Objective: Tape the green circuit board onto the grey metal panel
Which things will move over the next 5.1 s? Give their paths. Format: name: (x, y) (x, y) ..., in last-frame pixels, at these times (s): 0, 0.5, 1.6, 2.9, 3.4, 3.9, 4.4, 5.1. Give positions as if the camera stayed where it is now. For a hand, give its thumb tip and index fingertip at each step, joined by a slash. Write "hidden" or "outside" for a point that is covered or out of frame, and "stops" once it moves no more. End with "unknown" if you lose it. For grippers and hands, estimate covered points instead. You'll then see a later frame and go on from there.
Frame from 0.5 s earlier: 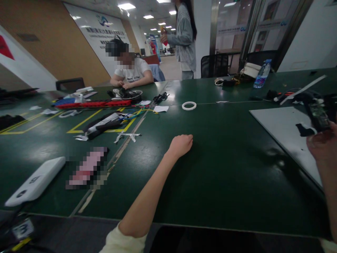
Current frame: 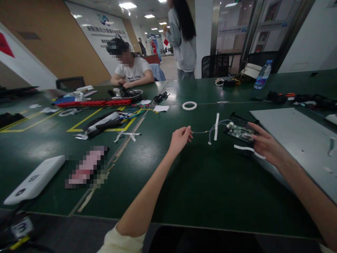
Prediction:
green circuit board in black bracket: (241, 132) (219, 149) (215, 158) (215, 158) (215, 159) (220, 156) (222, 153) (213, 158)
white tape strip: (332, 146) (332, 146) (332, 146) hidden (237, 124) (178, 146) (180, 146) (183, 145)
white tape strip: (249, 150) (234, 167) (229, 175) (229, 175) (229, 176) (218, 177) (218, 177) (228, 175)
left hand: (190, 127)/(192, 134) (197, 136)/(202, 137) (203, 149)/(201, 142) (202, 149)/(202, 143) (202, 150)/(202, 144) (199, 145)/(200, 146) (200, 148)/(201, 146) (201, 148)/(200, 143)
right hand: (253, 137)/(251, 124) (232, 152)/(226, 135) (260, 135)/(262, 124) unknown

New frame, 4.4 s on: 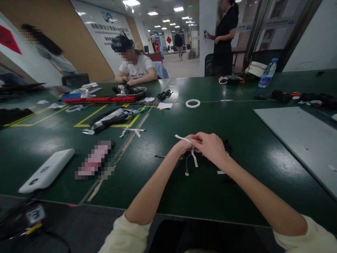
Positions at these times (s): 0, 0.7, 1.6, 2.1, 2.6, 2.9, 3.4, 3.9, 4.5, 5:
green circuit board in black bracket: (225, 149) (217, 152) (215, 142) (211, 140) (210, 139) (210, 141) (211, 143) (217, 145) (219, 145) (220, 144)
grey metal panel: (309, 142) (308, 139) (293, 140) (260, 145) (241, 148) (231, 151) (226, 150) stops
white tape strip: (186, 140) (188, 140) (181, 134) (178, 133) (177, 132) (178, 132) (181, 134) (187, 136) (192, 142) (191, 149)
white tape strip: (221, 172) (231, 170) (230, 157) (226, 153) (226, 153) (225, 154) (227, 158) (232, 160) stops
left hand: (204, 144)/(204, 142) (205, 144)/(203, 139) (199, 136)/(198, 131) (195, 134)/(195, 128) (194, 133)/(195, 126) (195, 134)/(195, 128) (198, 136)/(197, 132) (203, 138)/(203, 133) (206, 135)/(203, 128) (206, 156)/(211, 130)
right hand: (192, 142)/(196, 138) (287, 133)/(295, 136) (260, 135)/(265, 130) (235, 147)/(234, 137) (226, 165)/(218, 149) (219, 173)/(210, 157) (237, 150)/(231, 150) (237, 144)/(233, 138) (235, 149)/(234, 138) (239, 147)/(235, 139)

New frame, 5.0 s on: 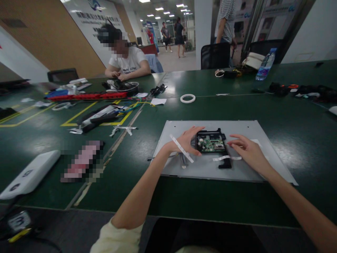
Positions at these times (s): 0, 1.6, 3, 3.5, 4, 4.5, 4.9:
white tape strip: (182, 149) (184, 149) (184, 146) (184, 143) (223, 123) (221, 128) (222, 129)
left hand: (199, 155)/(205, 127) (200, 153)/(206, 132) (203, 144)/(203, 126) (198, 128)/(198, 118) (181, 124)/(181, 115) (199, 129)/(204, 120) (206, 132)/(211, 124)
right hand: (233, 145)/(229, 136) (229, 155)/(230, 157) (265, 214)/(251, 201) (198, 148)/(198, 150) (232, 132)/(232, 130) (231, 135)/(229, 134) (228, 135)/(228, 135)

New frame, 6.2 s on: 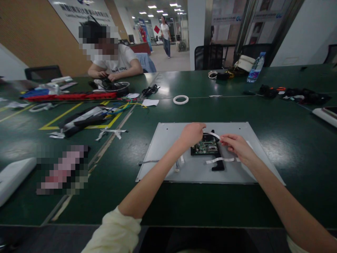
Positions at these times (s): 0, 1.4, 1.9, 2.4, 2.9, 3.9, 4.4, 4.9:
left hand: (201, 129)/(207, 128) (202, 139)/(208, 137) (201, 138)/(209, 134) (210, 147)/(212, 137) (211, 148)/(213, 137) (207, 152)/(213, 153) (214, 152)/(218, 150) (218, 158)/(217, 161)
right hand: (220, 138)/(220, 139) (220, 143)/(219, 139) (226, 145)/(223, 137) (226, 145)/(221, 141) (230, 144)/(226, 143) (223, 158)/(225, 160) (224, 156)/(221, 159) (222, 157)/(221, 158)

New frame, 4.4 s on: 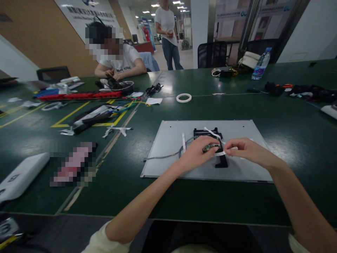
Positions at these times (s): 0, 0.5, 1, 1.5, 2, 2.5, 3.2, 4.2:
left hand: (217, 149)/(221, 146) (220, 154)/(219, 158) (219, 156)/(219, 159) (216, 156)/(216, 159) (217, 156)/(219, 159) (217, 156)/(217, 160) (218, 154)/(214, 161) (217, 154)/(213, 159)
right hand: (227, 153)/(224, 155) (225, 154)/(224, 155) (224, 155)/(221, 157) (227, 153)/(226, 158) (227, 152)/(224, 155) (227, 153)/(228, 157) (232, 155)/(234, 161) (232, 154)/(235, 161)

